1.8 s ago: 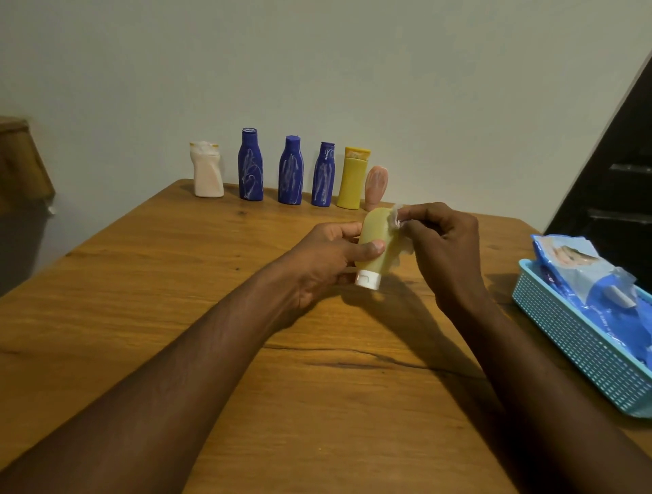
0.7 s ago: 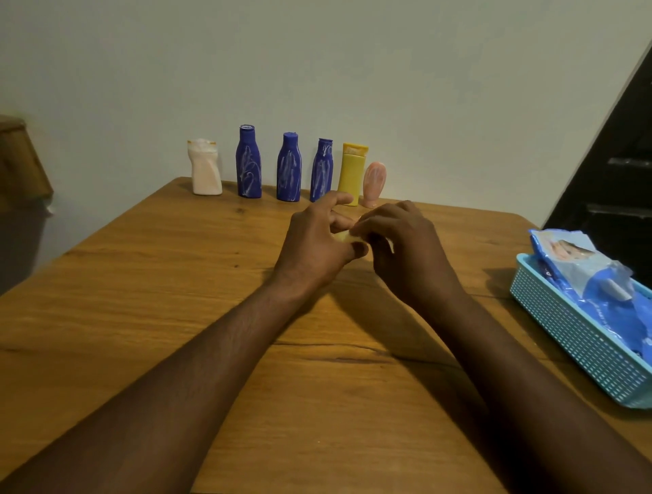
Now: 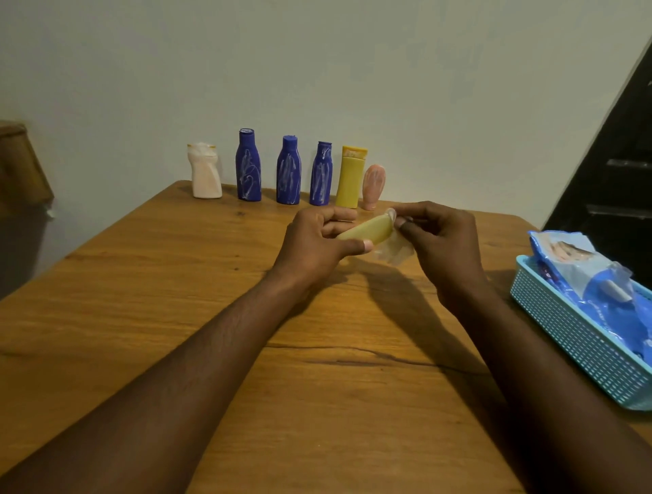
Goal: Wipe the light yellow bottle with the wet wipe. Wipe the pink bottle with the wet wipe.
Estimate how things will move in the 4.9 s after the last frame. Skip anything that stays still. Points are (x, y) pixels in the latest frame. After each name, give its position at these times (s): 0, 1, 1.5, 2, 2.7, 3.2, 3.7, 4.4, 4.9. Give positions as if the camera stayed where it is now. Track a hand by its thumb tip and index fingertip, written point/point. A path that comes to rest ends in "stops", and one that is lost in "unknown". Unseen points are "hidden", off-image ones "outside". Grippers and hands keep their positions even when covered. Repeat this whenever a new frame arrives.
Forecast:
light yellow squeeze bottle: (367, 231) (410, 236) (451, 256) stops
pink squeeze bottle: (373, 186) (373, 186) (373, 186) (373, 186) (373, 186) (374, 185) (376, 184) (386, 175) (373, 167)
white wet wipe: (393, 242) (437, 246) (491, 246) (491, 257) (502, 255) (486, 165) (428, 174) (421, 173) (402, 165)
left hand: (370, 245)/(355, 212) (414, 241)/(403, 216) (460, 262)/(448, 245) (461, 266)/(448, 249) (463, 271)/(448, 249) (417, 184)/(415, 171) (389, 169)/(390, 155) (399, 184)/(400, 151) (389, 144)/(363, 87)
right hand: (404, 219)/(394, 205) (440, 216)/(427, 216) (509, 219)/(495, 215) (510, 233)/(496, 224) (521, 230)/(509, 221) (487, 150)/(487, 138) (428, 162)/(428, 158) (422, 162)/(419, 162) (399, 141)/(393, 144)

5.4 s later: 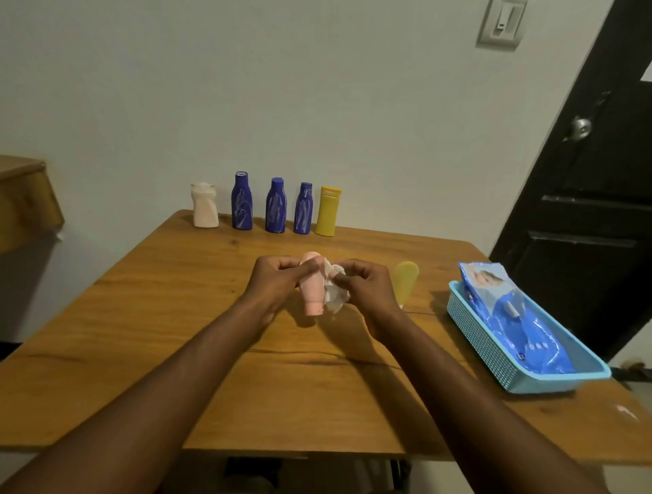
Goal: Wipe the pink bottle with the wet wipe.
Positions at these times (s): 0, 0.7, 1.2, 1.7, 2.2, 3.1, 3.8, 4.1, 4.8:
pink squeeze bottle: (312, 283) (313, 277) (307, 270) (310, 278) (312, 273) (313, 275) (321, 283) (308, 282) (315, 276)
white wet wipe: (335, 285) (325, 257) (319, 280) (322, 263) (316, 273) (318, 256) (335, 263) (318, 261) (333, 267)
left hand: (322, 261)/(313, 266) (313, 262)/(318, 261) (307, 255)/(308, 254) (313, 258)/(319, 258) (310, 253)/(321, 255) (314, 263)/(317, 249) (325, 277)/(329, 259) (321, 274)/(317, 248) (332, 285)/(327, 248)
right hand: (335, 272)/(330, 269) (329, 256)/(326, 247) (322, 272)/(316, 270) (321, 265)/(319, 262) (320, 271)/(317, 268) (322, 259)/(317, 255) (341, 249)/(337, 242) (319, 265)/(316, 263) (330, 260)/(325, 253)

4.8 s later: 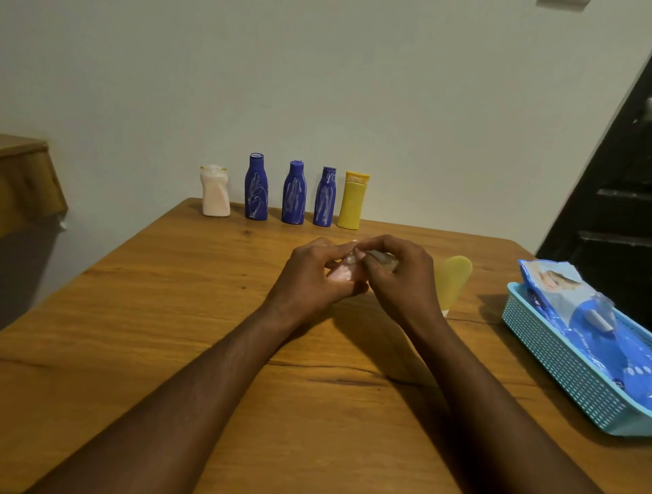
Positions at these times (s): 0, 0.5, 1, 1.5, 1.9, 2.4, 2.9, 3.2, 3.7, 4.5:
pink squeeze bottle: (344, 270) (345, 268) (346, 265) (347, 262) (348, 260) (345, 254) (352, 264) (339, 262) (350, 263) (328, 253)
white wet wipe: (367, 260) (353, 250) (337, 261) (340, 244) (363, 245) (370, 245) (371, 243) (350, 266) (367, 257) (336, 278)
left hand: (365, 281)/(359, 237) (367, 276)/(341, 216) (361, 275)/(328, 197) (357, 269)/(328, 192) (374, 273)/(332, 191) (371, 266)/(332, 197) (351, 248)/(352, 246) (335, 252)/(334, 243) (345, 257)/(346, 241) (334, 249)/(328, 250)
right hand: (363, 251)/(357, 243) (368, 252)/(360, 242) (350, 276)/(333, 258) (340, 266)/(332, 250) (370, 248)/(368, 238) (376, 247)/(371, 235) (380, 242)/(376, 228) (355, 260)/(348, 249) (379, 247)/(370, 235) (337, 264)/(331, 253)

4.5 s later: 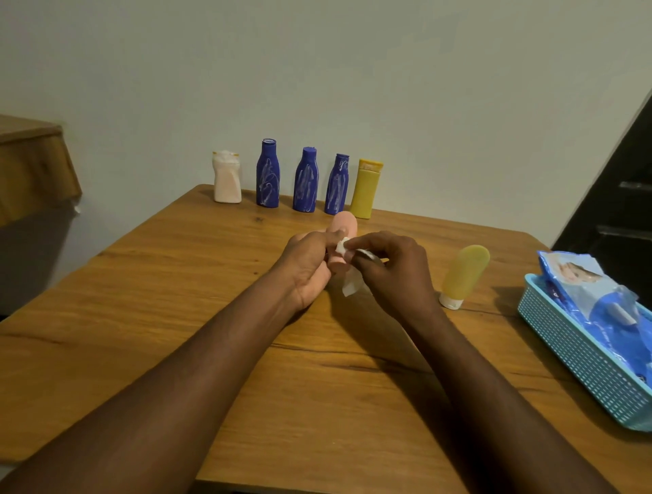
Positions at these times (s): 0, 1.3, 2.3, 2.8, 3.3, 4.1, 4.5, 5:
pink squeeze bottle: (341, 240) (352, 221) (372, 251) (361, 249) (350, 244) (357, 250) (364, 244) (340, 223)
white wet wipe: (349, 265) (362, 263) (387, 236) (377, 237) (374, 248) (380, 256) (382, 263) (363, 269)
left hand: (348, 236)/(341, 237) (345, 226)/(344, 227) (361, 251)/(368, 249) (365, 275)/(365, 241) (350, 265)/(355, 219) (351, 270)/(356, 225) (371, 268)/(370, 237) (351, 234)/(350, 232)
right hand: (351, 251)/(345, 239) (374, 246)/(368, 237) (399, 233)/(392, 220) (390, 236)/(376, 221) (379, 230)/(373, 220) (387, 228)/(377, 219) (385, 238)/(375, 226) (363, 247)/(356, 235)

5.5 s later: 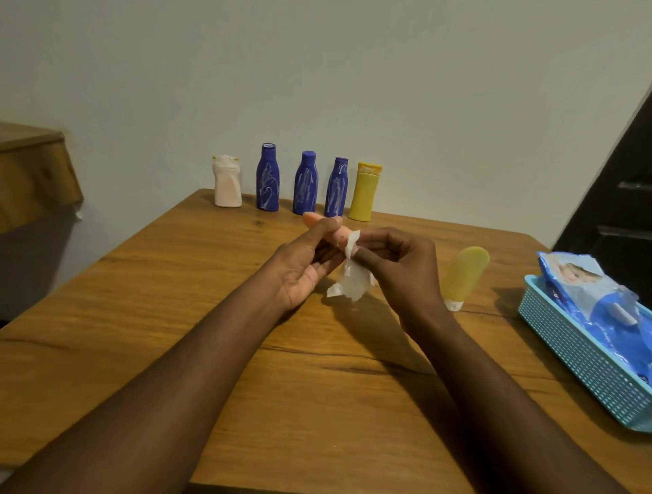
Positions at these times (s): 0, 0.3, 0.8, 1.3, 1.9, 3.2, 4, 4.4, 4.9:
pink squeeze bottle: (330, 230) (334, 230) (330, 228) (325, 225) (347, 225) (345, 219) (349, 226) (349, 226) (352, 234)
white wet wipe: (351, 272) (354, 280) (350, 279) (359, 254) (363, 278) (366, 258) (367, 272) (364, 270) (367, 278)
left hand: (344, 225)/(340, 231) (343, 224)/(338, 231) (345, 226)/(337, 233) (350, 233)/(342, 239) (353, 235)/(351, 232) (354, 226)/(358, 237) (351, 233)/(355, 238) (349, 233)/(354, 237) (350, 237)/(354, 243)
right hand: (356, 250)/(357, 234) (355, 256)/(353, 247) (349, 261)/(344, 254) (343, 252)/(344, 233) (370, 239)/(359, 247) (354, 249)/(356, 237) (361, 244)/(360, 234) (356, 247)/(355, 240) (366, 246)/(364, 237)

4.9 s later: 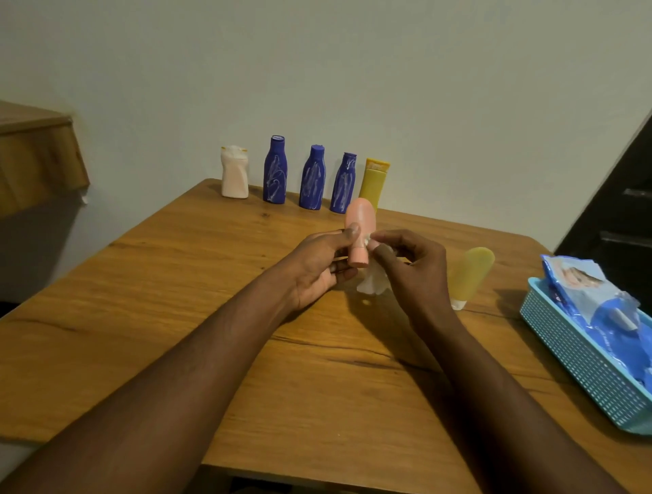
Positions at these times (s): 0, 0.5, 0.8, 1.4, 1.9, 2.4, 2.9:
pink squeeze bottle: (360, 230) (369, 248) (364, 248) (367, 259) (365, 258) (364, 250) (367, 250)
white wet wipe: (373, 274) (383, 249) (378, 262) (387, 255) (382, 262) (374, 274) (385, 253)
left hand: (358, 233)/(361, 239) (366, 247)/(369, 253) (361, 247)/(364, 253) (364, 260)/(367, 266) (362, 260)/(369, 265) (359, 257)/(367, 259) (359, 257)/(365, 258)
right hand: (374, 242)/(372, 234) (389, 233)/(388, 226) (378, 240)/(376, 234) (393, 231)/(392, 225) (388, 237)/(385, 230) (373, 252)/(371, 248) (390, 236)/(389, 224)

